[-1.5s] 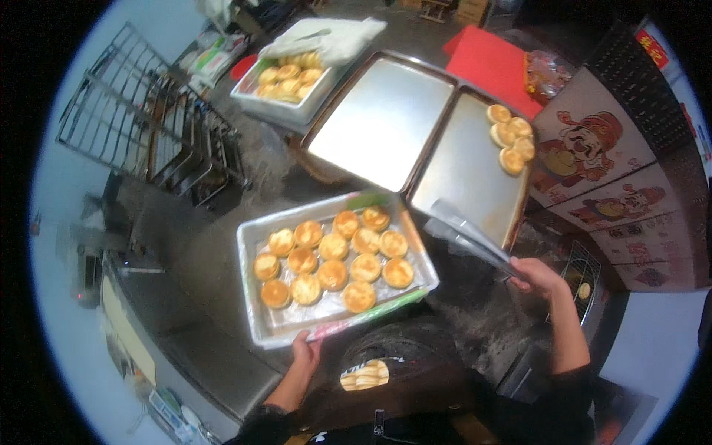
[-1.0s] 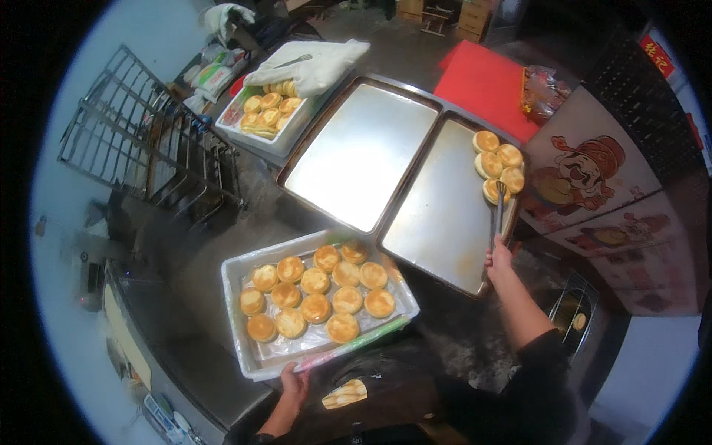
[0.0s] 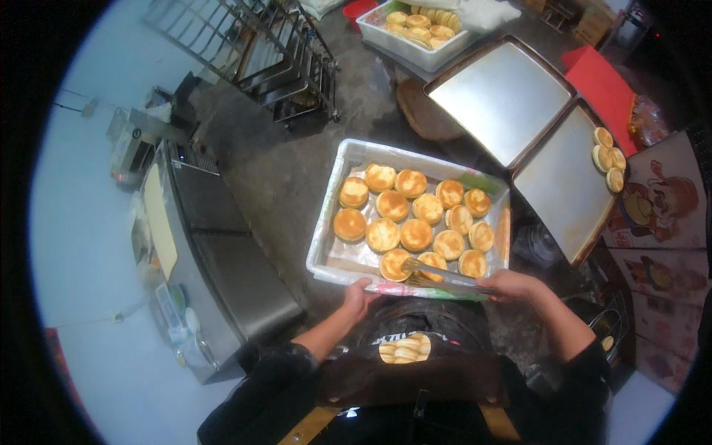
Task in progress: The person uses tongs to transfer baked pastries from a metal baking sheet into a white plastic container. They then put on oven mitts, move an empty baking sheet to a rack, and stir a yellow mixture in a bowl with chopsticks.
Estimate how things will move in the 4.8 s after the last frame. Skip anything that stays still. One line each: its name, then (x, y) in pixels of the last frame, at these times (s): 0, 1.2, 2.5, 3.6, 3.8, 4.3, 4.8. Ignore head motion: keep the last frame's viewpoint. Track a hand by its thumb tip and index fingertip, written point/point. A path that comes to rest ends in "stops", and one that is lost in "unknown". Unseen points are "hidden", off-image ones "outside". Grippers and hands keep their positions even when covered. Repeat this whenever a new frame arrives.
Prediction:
white plastic container: (412, 220) (417, 218) (412, 211) (423, 158) (426, 140) hidden hidden
metal tongs: (447, 278) (566, 192) (510, 249) (532, 338) (522, 351) (464, 347) (502, 436)
round golden pastry: (602, 158) (564, 150) (365, 254) (365, 254) (365, 254) hidden hidden
left hand: (367, 279)/(372, 277) (372, 280)/(381, 278) (378, 272)/(382, 269) (405, 193)/(406, 197) (427, 169)/(429, 173) (443, 136)/(447, 141) (431, 129)/(434, 138)
right hand: (478, 280)/(487, 295) (567, 229)/(559, 237) (547, 269)/(548, 284) (516, 344)/(517, 357) (509, 329)/(509, 344) (482, 318)/(476, 334) (477, 417)/(465, 419)

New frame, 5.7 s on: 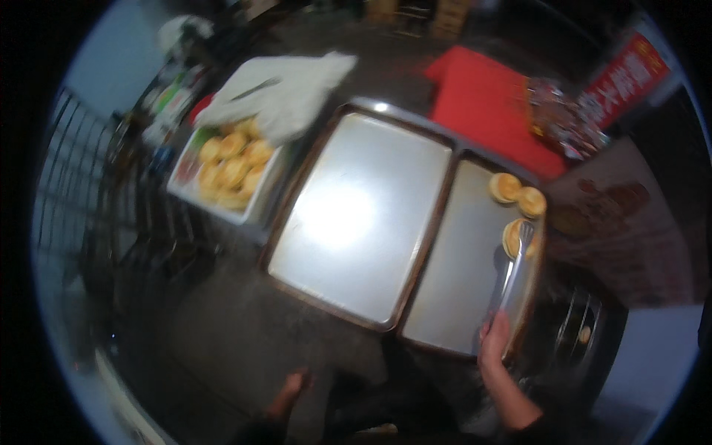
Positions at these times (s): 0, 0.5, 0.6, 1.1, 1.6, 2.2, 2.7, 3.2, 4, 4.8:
metal tongs: (512, 273) (302, 339) (300, 317) (316, 250) (290, 299) (458, 190) (402, 202) (259, 289) (278, 271) (478, 196)
round golden pastry: (517, 238) (252, 328) (261, 308) hidden hidden hidden hidden hidden hidden hidden
round golden pastry: (505, 187) (505, 187) (505, 187) (505, 187) (505, 187) (456, 153) (397, 164) (236, 261) hidden hidden
round golden pastry: (532, 202) (532, 202) (532, 202) (532, 202) (532, 202) (532, 202) (532, 202) (532, 202) (532, 202) (483, 164)
left hand: (307, 369)/(310, 369) (312, 413)/(315, 410) (315, 432)/(315, 430) outside (272, 398)/(274, 397) (278, 341)/(281, 342) (276, 350)/(279, 350) (254, 368)/(257, 367) (255, 377)/(258, 378) (295, 340)/(298, 339)
right hand: (502, 312)/(490, 315) (324, 364)/(321, 372) (319, 338)/(316, 349) (320, 247)/(319, 255) (312, 322)/(310, 333) (460, 215)/(448, 226) (400, 247)/(390, 251) (269, 305)/(263, 314) (289, 287)/(284, 299) (477, 208)/(467, 216)

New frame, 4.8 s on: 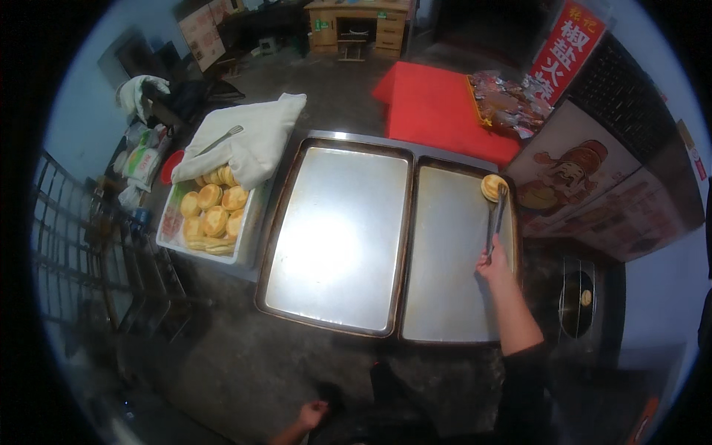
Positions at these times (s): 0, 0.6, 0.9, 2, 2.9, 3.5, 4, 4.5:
metal tongs: (494, 222) (351, 314) (285, 349) (362, 305) (393, 270) hidden hidden hidden
round golden pastry: (494, 188) (327, 268) (257, 319) hidden hidden hidden hidden hidden
left hand: (324, 404)/(327, 402) (311, 421)/(314, 419) (286, 437)/(288, 435) (309, 433)/(306, 429) (344, 431)/(330, 424) (338, 434)/(324, 426) (329, 433)/(316, 426) (311, 427)/(301, 418)
right hand: (495, 235)/(487, 245) (369, 359)/(360, 361) (303, 371)/(299, 378) (366, 321)/(365, 328) (394, 279)/(398, 271) (410, 294)/(425, 283) (415, 293)/(425, 284) (431, 291)/(440, 289)

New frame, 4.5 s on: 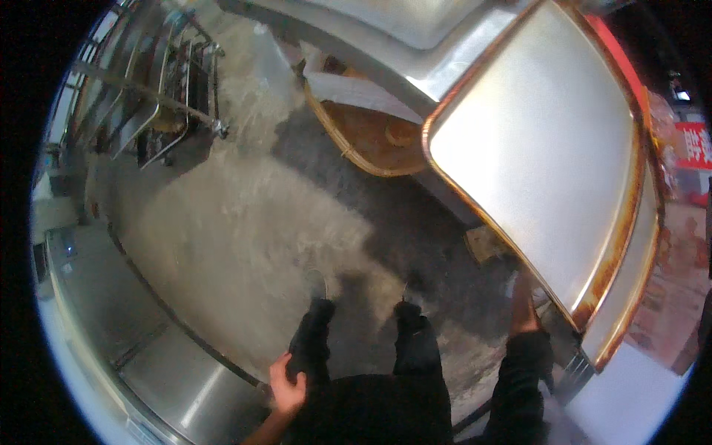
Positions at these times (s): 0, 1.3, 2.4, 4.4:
left hand: (302, 375)/(291, 357) outside (464, 433)/(469, 435) unknown
right hand: (528, 255)/(535, 257) outside outside unknown

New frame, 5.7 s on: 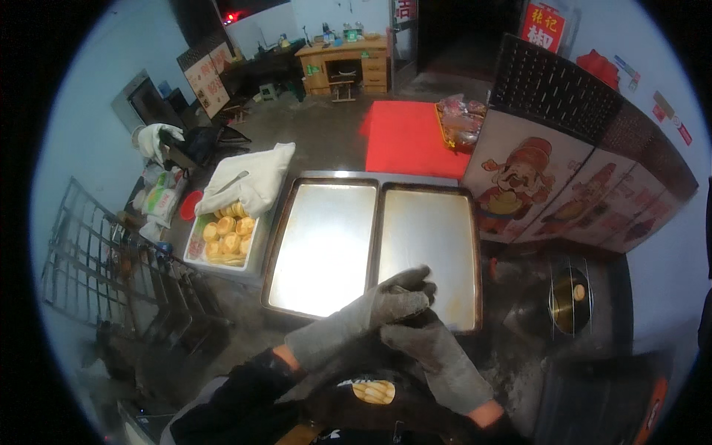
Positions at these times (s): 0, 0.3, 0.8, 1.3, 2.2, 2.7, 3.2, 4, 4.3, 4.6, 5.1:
stained metal baking sheet: (428, 250) (428, 250) (430, 264) (421, 340) (147, 392) (129, 351) (106, 296) (140, 344) stops
wheeled metal tray rack: (128, 284) (128, 284) (128, 284) (128, 284) (128, 284) (128, 284) (128, 284) (110, 253) (108, 274) (114, 296) (127, 316)
left hand: (416, 299)/(420, 281) (393, 334)/(398, 320) (387, 327)/(394, 330) (368, 374)/(374, 379) (157, 432)/(164, 430) (122, 384)/(128, 383) (101, 338)/(104, 329) (98, 310)/(101, 307) (103, 338)/(105, 335) (121, 371)/(122, 366) (140, 398)/(141, 393)
right hand: (401, 339)/(392, 300) (455, 298)/(455, 282) (476, 309)/(474, 305) (450, 422)/(460, 404) (172, 392)/(172, 381) (155, 352)/(158, 349) (130, 272)/(132, 274) (107, 230)/(108, 235) (103, 254)/(107, 259) (127, 307)/(128, 301) (157, 346)/(157, 338)

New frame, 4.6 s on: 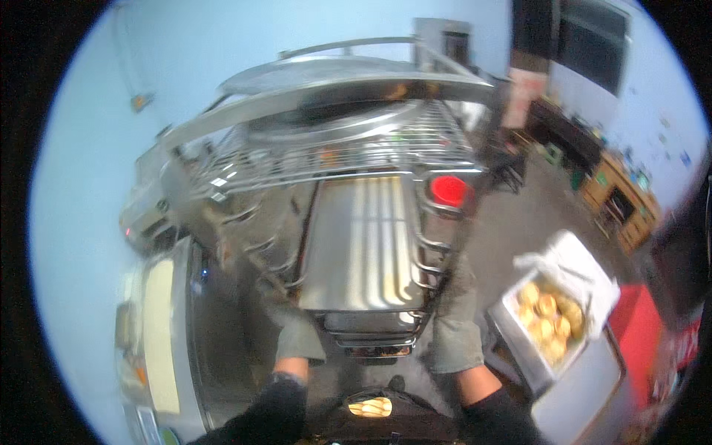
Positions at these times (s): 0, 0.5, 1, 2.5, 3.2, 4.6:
shiny metal baking sheet: (578, 400) (578, 400) (578, 390) outside outside (384, 381)
wheeled metal tray rack: (350, 206) (369, 259) stops
left hand: (267, 284)/(271, 274) (266, 338)/(270, 329) (440, 443)/(440, 442) outside outside (420, 414)/(427, 419)
right hand: (438, 302)/(441, 290) (488, 418)/(488, 403) (556, 444)/(550, 444) outside outside (482, 444)/(481, 440)

